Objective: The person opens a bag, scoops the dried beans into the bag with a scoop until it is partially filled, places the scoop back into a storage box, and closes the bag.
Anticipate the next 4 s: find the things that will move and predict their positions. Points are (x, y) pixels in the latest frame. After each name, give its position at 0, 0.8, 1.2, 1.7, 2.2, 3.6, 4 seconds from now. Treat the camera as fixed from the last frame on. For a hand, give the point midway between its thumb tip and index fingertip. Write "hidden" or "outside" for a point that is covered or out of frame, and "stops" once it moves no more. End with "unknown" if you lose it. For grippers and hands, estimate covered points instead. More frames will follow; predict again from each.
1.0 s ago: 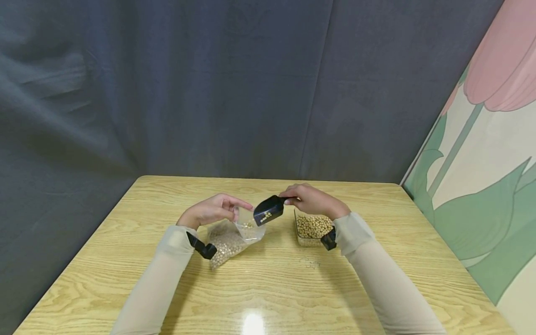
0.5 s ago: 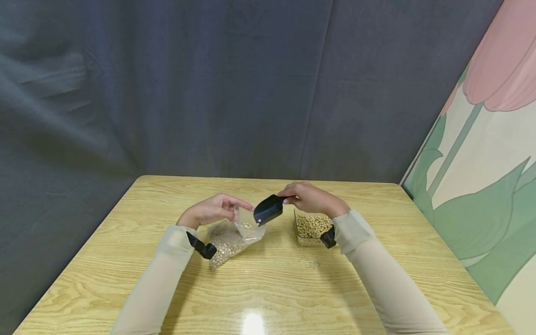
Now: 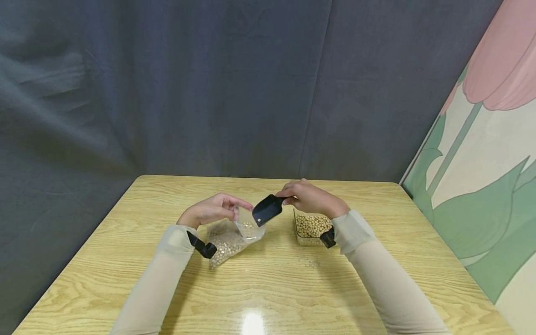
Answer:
black plastic scoop: (271, 207) (273, 208) (283, 208) (305, 212) (317, 218) (319, 224) (319, 224)
left hand: (250, 212) (250, 211) (249, 206) (248, 204) (249, 207) (251, 198) (250, 195)
right hand: (286, 201) (290, 202) (302, 203) (324, 209) (336, 215) (303, 208) (275, 221)

